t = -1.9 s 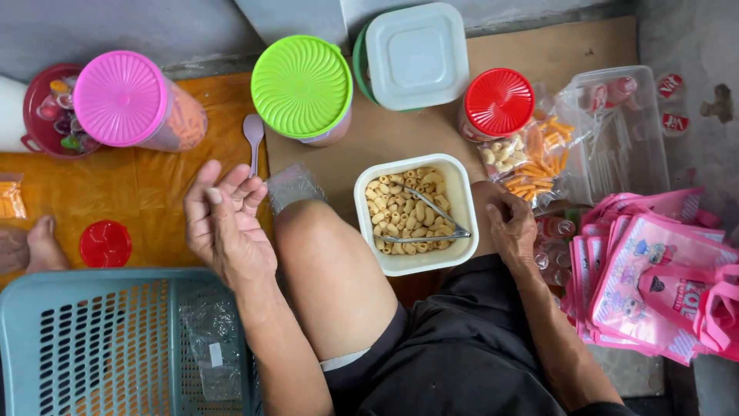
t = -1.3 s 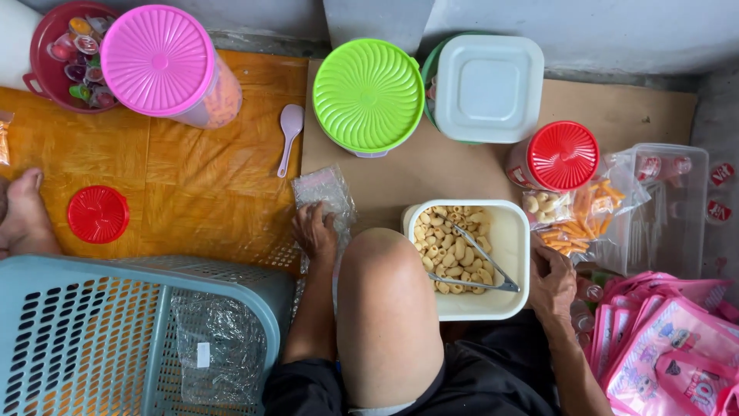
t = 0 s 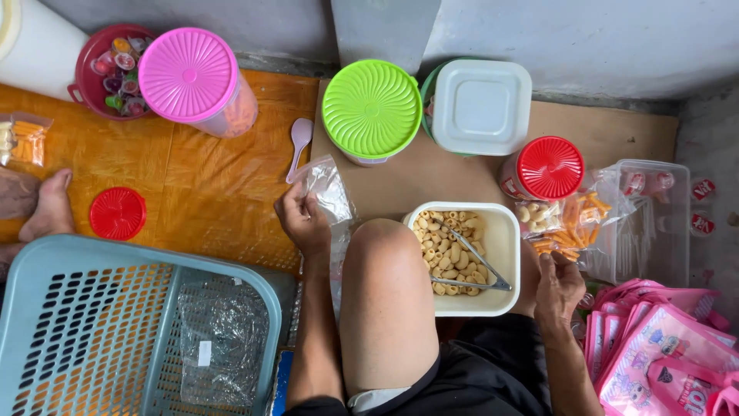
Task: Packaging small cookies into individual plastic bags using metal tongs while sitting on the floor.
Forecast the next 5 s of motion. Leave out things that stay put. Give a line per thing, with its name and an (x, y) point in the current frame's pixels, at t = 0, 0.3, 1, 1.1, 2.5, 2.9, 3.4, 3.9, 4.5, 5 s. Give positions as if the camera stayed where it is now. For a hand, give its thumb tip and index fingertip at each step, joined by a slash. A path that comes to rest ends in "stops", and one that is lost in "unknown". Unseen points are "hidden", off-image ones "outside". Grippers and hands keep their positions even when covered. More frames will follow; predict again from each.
small clear plastic bag: (324, 192) (376, 167) (490, 289) (487, 296) (507, 267) (486, 255) (440, 224) (426, 213) (417, 202) (408, 203)
metal tongs: (473, 266) (473, 266) (473, 266) (473, 266) (473, 266) (473, 266) (473, 266) (473, 266) (503, 249) (513, 254)
left hand: (309, 194)/(301, 184) (365, 172)/(326, 132) (528, 307)/(511, 270) (528, 304)/(505, 273) (517, 249)/(511, 247) (504, 241)/(498, 226) (444, 207)/(446, 194) (419, 203)/(428, 193) (426, 194)/(426, 190) (421, 189)/(419, 195)
right hand: (545, 253)/(554, 251) (566, 235)/(561, 228) (498, 300)/(515, 285) (489, 300)/(507, 285) (522, 279)/(522, 276) (516, 270)/(510, 272) (500, 264)/(508, 248) (457, 285)/(465, 257) (500, 267)/(502, 247) (534, 273)/(530, 265)

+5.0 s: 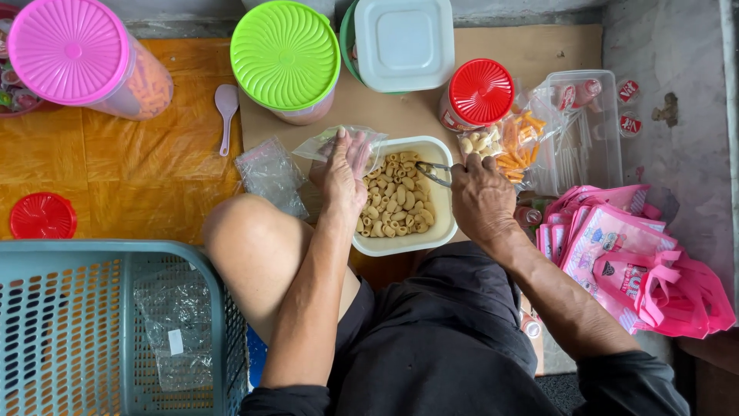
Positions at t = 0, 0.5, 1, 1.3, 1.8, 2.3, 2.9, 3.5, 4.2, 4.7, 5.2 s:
metal tongs: (445, 174) (437, 203) (418, 199) (414, 188) (413, 181) (410, 181) (412, 177) (423, 182) (398, 183) (398, 181) (426, 193)
left hand: (344, 127)/(347, 136) (348, 124)/(352, 135) (347, 123)/(349, 135) (346, 121)/(348, 132) (343, 123)/(348, 131) (342, 126)/(344, 130) (340, 122)/(331, 136) (337, 123)/(342, 134) (332, 122)/(337, 130) stops
right hand: (469, 190)/(466, 184) (454, 211)/(458, 203) (440, 205)/(445, 202) (428, 206)/(437, 194) (430, 190)/(427, 177) (428, 190)/(422, 178) (430, 188)/(424, 178) (438, 196)/(434, 188) (407, 201)/(407, 189) (401, 201)/(405, 190) (426, 219)/(433, 192)

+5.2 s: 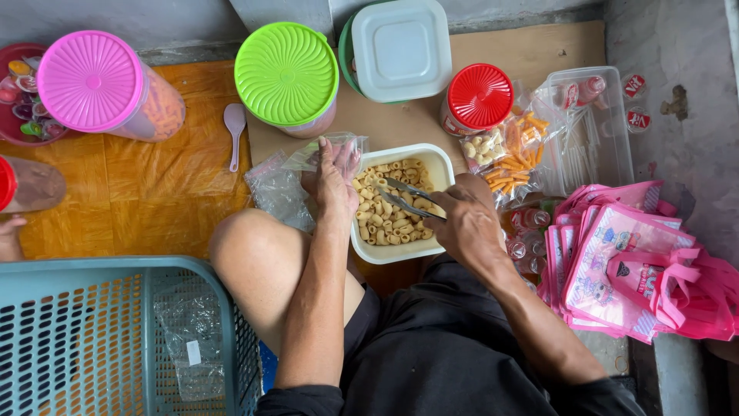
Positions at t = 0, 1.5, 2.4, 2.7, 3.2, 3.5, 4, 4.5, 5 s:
small clear plastic bag: (328, 155) (367, 164) (373, 171) (373, 175) (369, 167) (360, 163) (335, 145) stops
metal tongs: (417, 201) (445, 187) (439, 190) (441, 194) (435, 197) (436, 196) (414, 216) (414, 216) (432, 212)
left hand: (325, 135)/(332, 145) (394, 157)/(390, 161) (407, 162)/(398, 166) (407, 170)/(391, 171) (406, 164)/(381, 163) (385, 149)/(373, 156) (324, 142)/(327, 139) (328, 138)/(331, 135) (329, 140)/(334, 138)
right hand: (425, 225)/(431, 199) (441, 218)/(459, 189) (436, 222)/(453, 193) (441, 221)/(458, 190) (436, 224)/(448, 192) (437, 224)/(453, 192) (427, 238)/(436, 226) (425, 237)/(434, 223) (442, 235)/(447, 215)

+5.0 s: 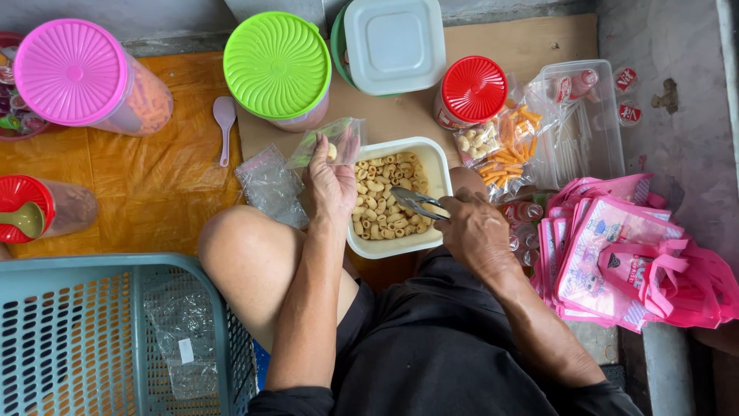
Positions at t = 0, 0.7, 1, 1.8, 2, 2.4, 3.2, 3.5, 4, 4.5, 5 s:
small clear plastic bag: (328, 143) (328, 143) (327, 143) (335, 144) (339, 140) (348, 137) (337, 138) (327, 138) (331, 138) (329, 138) (347, 145)
metal tongs: (425, 206) (415, 205) (422, 202) (413, 165) (412, 168) (409, 164) (422, 208) (418, 187) (417, 213) (426, 206) (422, 168)
portion of small pale cookies: (330, 151) (329, 148) (330, 149) (357, 144) (355, 141) (339, 129) (327, 129) (317, 129) (322, 129) (321, 131) (340, 134)
left hand: (320, 133)/(325, 131) (325, 132)/(328, 129) (324, 129)/(330, 130) (333, 133)/(341, 131) (341, 133)/(349, 126) (358, 133)/(361, 120) (349, 133)/(347, 125) (338, 131)/(335, 125) (342, 131)/(336, 124) (338, 131)/(335, 125) (357, 134)/(357, 133)
right hand: (435, 228)/(440, 208) (430, 205)/(434, 203) (441, 205)/(442, 196) (423, 198)/(436, 157) (423, 194)/(433, 161) (420, 192)/(431, 158) (434, 211)/(442, 208) (443, 191)/(440, 182) (437, 221)/(445, 209) (444, 220)/(453, 203) (453, 186)/(448, 166)

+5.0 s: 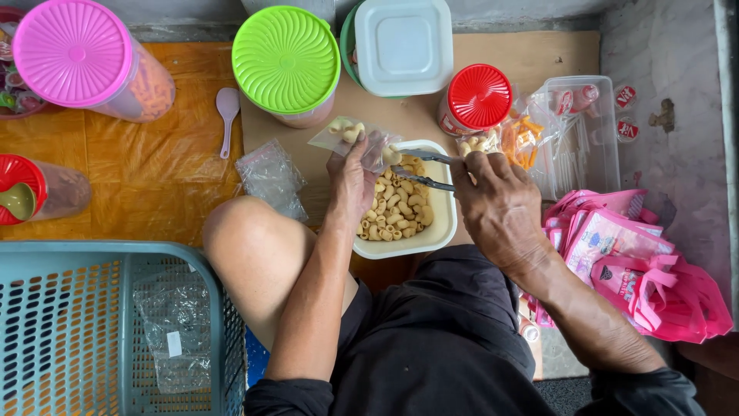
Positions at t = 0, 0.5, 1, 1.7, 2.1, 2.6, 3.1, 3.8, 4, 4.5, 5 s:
small clear plastic bag: (356, 142) (352, 139) (362, 129) (358, 135) (343, 142) (345, 139) (346, 138) (356, 143) (360, 139) stops
metal tongs: (432, 169) (428, 166) (426, 170) (425, 176) (428, 211) (409, 214) (423, 208) (412, 164) (421, 172) (429, 164) (437, 177)
portion of small pale cookies: (349, 131) (346, 127) (353, 118) (350, 123) (334, 137) (337, 134) (337, 134) (351, 138) (355, 136) (365, 126) (360, 133)
left hand: (367, 131)/(366, 131) (370, 132)/(371, 126) (381, 133)/(367, 115) (361, 129)/(370, 119) (364, 132)/(362, 132) (362, 128)/(358, 128) (361, 128)/(357, 129) (364, 132)/(372, 134) (367, 129)/(377, 128) (383, 138)/(376, 128) (384, 136)/(369, 127)
right hand: (462, 188)/(457, 168) (451, 193)/(456, 166) (435, 196)/(448, 165) (433, 205)/(449, 171) (447, 229)/(451, 212) (434, 210)/(432, 213) (450, 214)/(444, 203) (441, 191)/(438, 160) (442, 196)/(442, 169) (437, 188)/(448, 158) (445, 204)/(459, 172)

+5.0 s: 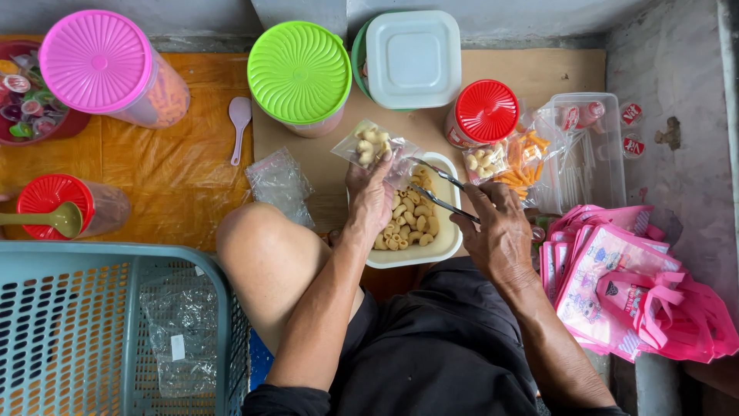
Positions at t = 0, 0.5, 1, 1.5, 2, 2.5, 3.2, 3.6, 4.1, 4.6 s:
small clear plastic bag: (375, 151) (360, 149) (355, 148) (351, 146) (345, 146) (369, 149) (356, 148) (356, 149) (355, 148) (365, 149)
metal tongs: (445, 191) (424, 233) (423, 207) (394, 223) (420, 218) (431, 190) (412, 232) (401, 230) (415, 227) (446, 189)
portion of small pale cookies: (371, 146) (355, 144) (351, 144) (345, 143) (340, 144) (367, 144) (351, 144) (351, 144) (350, 144) (361, 145)
left hand: (394, 149)/(379, 139) (386, 146)/(361, 138) (383, 143)/(359, 136) (374, 138)/(351, 133) (367, 137)/(343, 133) (396, 150)/(373, 138) (377, 142)/(362, 134) (376, 140)/(355, 133) (362, 137)/(352, 132) (366, 141)/(359, 136)
right hand: (452, 217)/(467, 186) (442, 249)/(448, 236) (450, 215)/(449, 213) (411, 238)/(411, 225) (431, 242)/(434, 214) (437, 214)/(447, 184) (434, 244)/(434, 235) (421, 242)/(427, 235) (430, 242)/(434, 227) (448, 214)/(461, 191)

